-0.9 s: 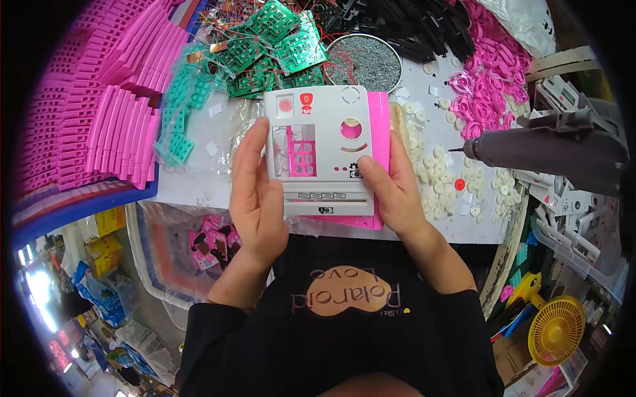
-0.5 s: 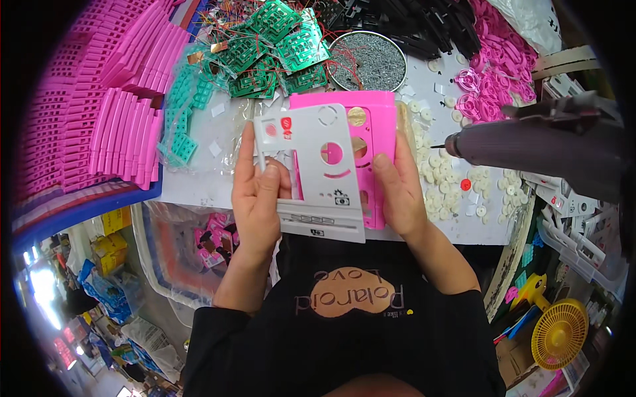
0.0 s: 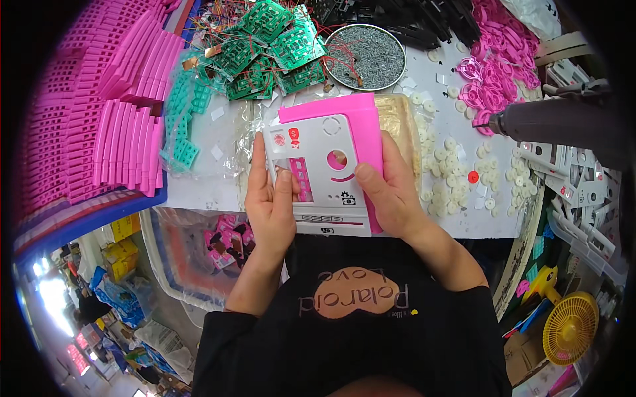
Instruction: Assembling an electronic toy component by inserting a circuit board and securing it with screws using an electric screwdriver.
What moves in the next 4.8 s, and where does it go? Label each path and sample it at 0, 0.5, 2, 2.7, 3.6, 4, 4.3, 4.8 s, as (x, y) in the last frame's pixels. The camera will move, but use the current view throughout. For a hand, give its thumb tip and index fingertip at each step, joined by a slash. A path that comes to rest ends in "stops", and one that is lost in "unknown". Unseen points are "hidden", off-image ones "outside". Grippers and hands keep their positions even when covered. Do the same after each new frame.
white printed faceplate: (318, 176) (324, 173) (334, 177) (350, 179) (362, 150) (367, 137) stops
pink plastic toy housing: (335, 162) (331, 162) (342, 163) (361, 157) (366, 151) stops
small white plastic gear: hidden hidden hidden hidden hidden (429, 106) (428, 105) (400, 198)
left hand: (285, 172)/(260, 138) (278, 180)/(249, 143) (288, 176)/(293, 188) (303, 152)/(298, 139) (324, 195)/(341, 176) (375, 199)/(382, 163) (376, 194)/(381, 163) (391, 202)/(388, 211)
right hand: (356, 166)/(348, 136) (350, 178)/(348, 130) (376, 160)/(374, 122) (410, 156)/(402, 122) (422, 192)/(401, 174) (451, 165)/(441, 147) (435, 112)/(426, 98) (410, 202)/(403, 193)

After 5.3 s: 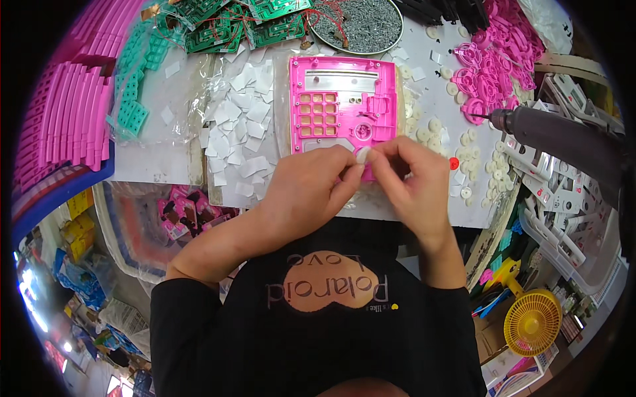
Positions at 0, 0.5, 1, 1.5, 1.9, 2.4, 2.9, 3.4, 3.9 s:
small white plastic gear: (365, 156) (364, 131) (367, 131) (369, 131) (368, 130) (367, 130) (367, 130) (367, 130) hidden
dark gray electric screwdriver: (566, 139) (566, 139) (566, 139) (561, 142) (561, 139) (554, 135) (538, 176) (517, 202) (489, 156)
left hand: (354, 174)/(349, 169) (334, 146)/(333, 140) (352, 158)/(365, 138) (351, 161)/(362, 137) (352, 151)/(359, 135) (369, 14)/(350, 12) (377, 149)/(380, 142) (367, 156)/(369, 149) (354, 154)/(355, 139)
right hand: (370, 157)/(378, 157) (370, 128)/(384, 130) (475, 189)/(489, 197) (601, 149)/(568, 111) (582, 145)/(566, 92) (549, 137)/(539, 79) (521, 186)/(539, 118) (475, 230)/(507, 168) (383, 129)/(407, 113)

